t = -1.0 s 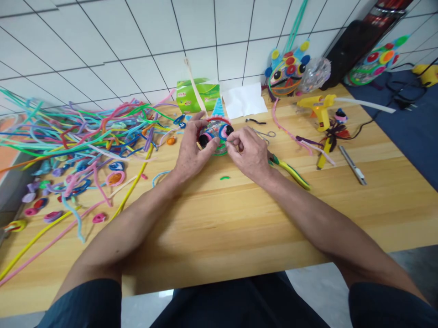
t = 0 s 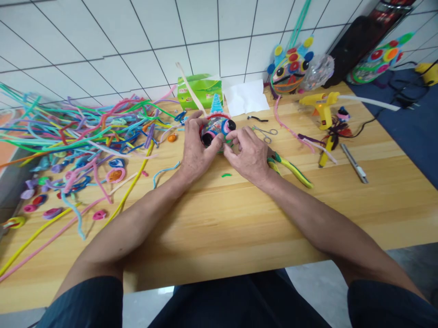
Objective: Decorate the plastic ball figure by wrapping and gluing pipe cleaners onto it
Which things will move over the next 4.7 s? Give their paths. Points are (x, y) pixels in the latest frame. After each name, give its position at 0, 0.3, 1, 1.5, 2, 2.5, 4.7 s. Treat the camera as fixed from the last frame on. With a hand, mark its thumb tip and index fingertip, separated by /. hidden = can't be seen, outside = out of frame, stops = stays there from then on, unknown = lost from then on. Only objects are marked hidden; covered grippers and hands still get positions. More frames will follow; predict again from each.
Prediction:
left hand: (223, 139)/(208, 123) (223, 139)/(208, 124) (226, 148)/(209, 120) (222, 145)/(210, 119) (221, 145)/(212, 120) (222, 148)/(210, 120) (225, 144)/(213, 117)
right hand: (226, 142)/(227, 141) (226, 142)/(227, 141) (233, 146)/(225, 138) stops

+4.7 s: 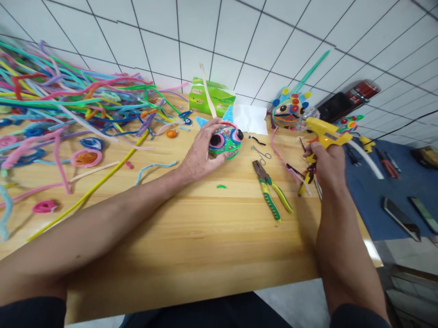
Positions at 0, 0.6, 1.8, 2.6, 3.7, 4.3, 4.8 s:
left hand: (229, 156)/(224, 127) (229, 156)/(224, 126) (230, 157)/(226, 127) (230, 157)/(226, 126) (227, 153)/(226, 126) (223, 149)/(226, 127) (226, 152)/(224, 126)

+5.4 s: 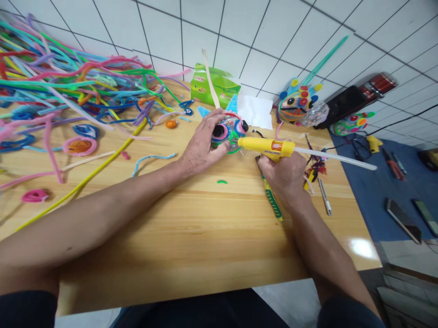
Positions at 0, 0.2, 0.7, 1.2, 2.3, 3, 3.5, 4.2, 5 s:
yellow hot glue gun: (269, 147) (269, 147) (272, 147) hidden (308, 143) stops
small metal scissors: hidden hidden hidden (266, 150) hidden (241, 147) (241, 147) (249, 146) hidden
left hand: (231, 146)/(229, 118) (230, 147)/(229, 117) (229, 145)/(227, 117) (228, 145)/(227, 118) (227, 146)/(229, 118) (233, 150)/(230, 118) (234, 151)/(231, 119) (227, 136)/(226, 114) (208, 100)/(202, 113)

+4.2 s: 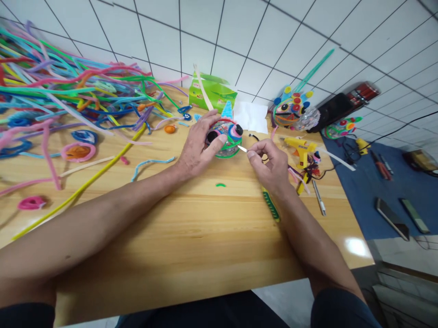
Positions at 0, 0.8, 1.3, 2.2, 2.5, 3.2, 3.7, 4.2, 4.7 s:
plastic ball figure with pipe cleaner face: (226, 138) (220, 139) (221, 138) (220, 125) stops
small metal scissors: (246, 150) hidden hidden (240, 162) stops
left hand: (225, 141)/(224, 120) (208, 107)/(201, 119) (228, 144)/(212, 148) (239, 163)/(226, 174) (240, 172)/(228, 172) (241, 176)/(225, 188) (242, 179)/(229, 187) (241, 183)/(228, 195) (241, 180)/(229, 192)
right hand: (249, 153)/(248, 156) (222, 157)/(235, 131) (225, 158)/(235, 133) (235, 169)/(244, 140) (241, 171)/(236, 156) (229, 177)/(229, 176) (232, 173)/(232, 176) (234, 180)/(236, 186) (236, 179)/(238, 186)

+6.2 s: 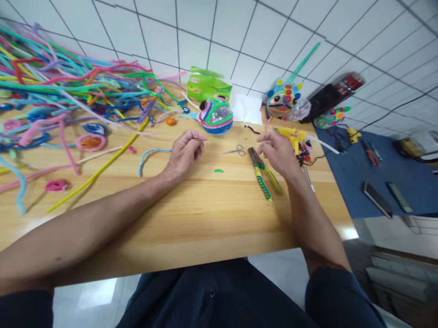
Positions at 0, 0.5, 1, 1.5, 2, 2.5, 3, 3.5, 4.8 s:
yellow hot glue gun: (293, 136) (290, 133) (267, 142) (243, 156) (244, 156) (246, 156) (235, 158) (239, 156) (227, 162)
left hand: (201, 142)/(202, 140) (202, 136)/(202, 135) (214, 131)/(198, 101) (216, 134)/(206, 103) (217, 136)/(208, 105) (217, 136)/(208, 106) (217, 136)/(210, 105) (217, 136)/(212, 104) (220, 135)/(211, 106)

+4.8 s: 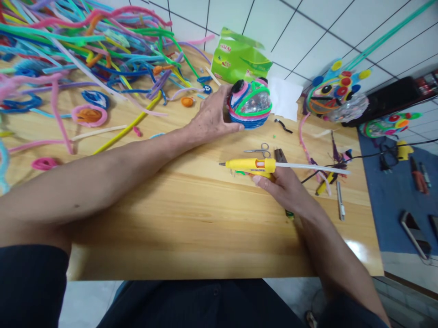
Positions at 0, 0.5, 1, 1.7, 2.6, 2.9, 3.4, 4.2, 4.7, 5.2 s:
yellow hot glue gun: (253, 167) (293, 143) (286, 142) (308, 159) (298, 162) (289, 170) (288, 169) (269, 176) stops
right hand: (250, 176)/(251, 178) (287, 153)/(285, 155) (281, 152)/(281, 154) (303, 169)/(300, 166) (294, 172)/(290, 169) (286, 182)/(285, 182) (284, 181)/(280, 180) (267, 186)/(281, 190) (264, 186)/(275, 189) (265, 185)/(276, 189)

